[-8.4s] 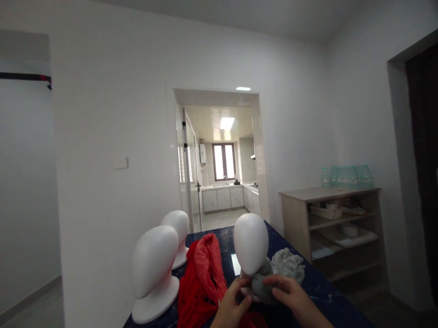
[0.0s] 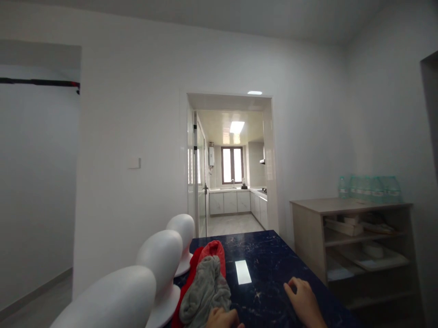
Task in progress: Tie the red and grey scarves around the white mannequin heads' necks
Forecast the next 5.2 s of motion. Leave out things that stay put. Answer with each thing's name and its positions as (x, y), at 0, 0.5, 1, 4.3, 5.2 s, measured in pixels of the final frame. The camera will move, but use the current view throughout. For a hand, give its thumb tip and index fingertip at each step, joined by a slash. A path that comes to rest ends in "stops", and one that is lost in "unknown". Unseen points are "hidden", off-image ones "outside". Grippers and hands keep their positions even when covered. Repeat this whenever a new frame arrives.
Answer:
white mannequin head: (111, 305) (111, 305) (111, 305) (225, 273) (248, 265)
right hand: (287, 283)/(289, 292) (282, 285)/(283, 293) (280, 287)/(282, 295) (265, 284)/(264, 281) (268, 284)/(265, 281)

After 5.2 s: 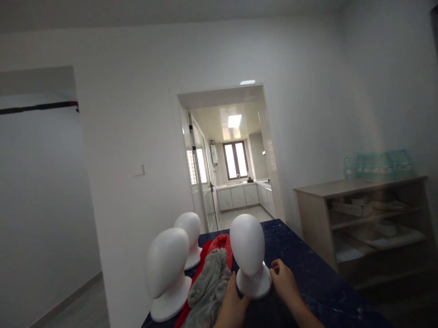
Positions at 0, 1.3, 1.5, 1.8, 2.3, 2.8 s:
grey scarf: (209, 290) (210, 296) (208, 296) (207, 312) (209, 317) (204, 312)
left hand: (244, 295)/(235, 269) (203, 255)/(207, 261) (208, 273)/(210, 263) (220, 292)/(222, 284) (208, 283)/(213, 288) (209, 239)/(222, 242)
right hand: (273, 270)/(271, 267) (282, 259)/(282, 256) (274, 256)/(273, 249) (224, 291)/(218, 276) (221, 283)/(220, 290) outside

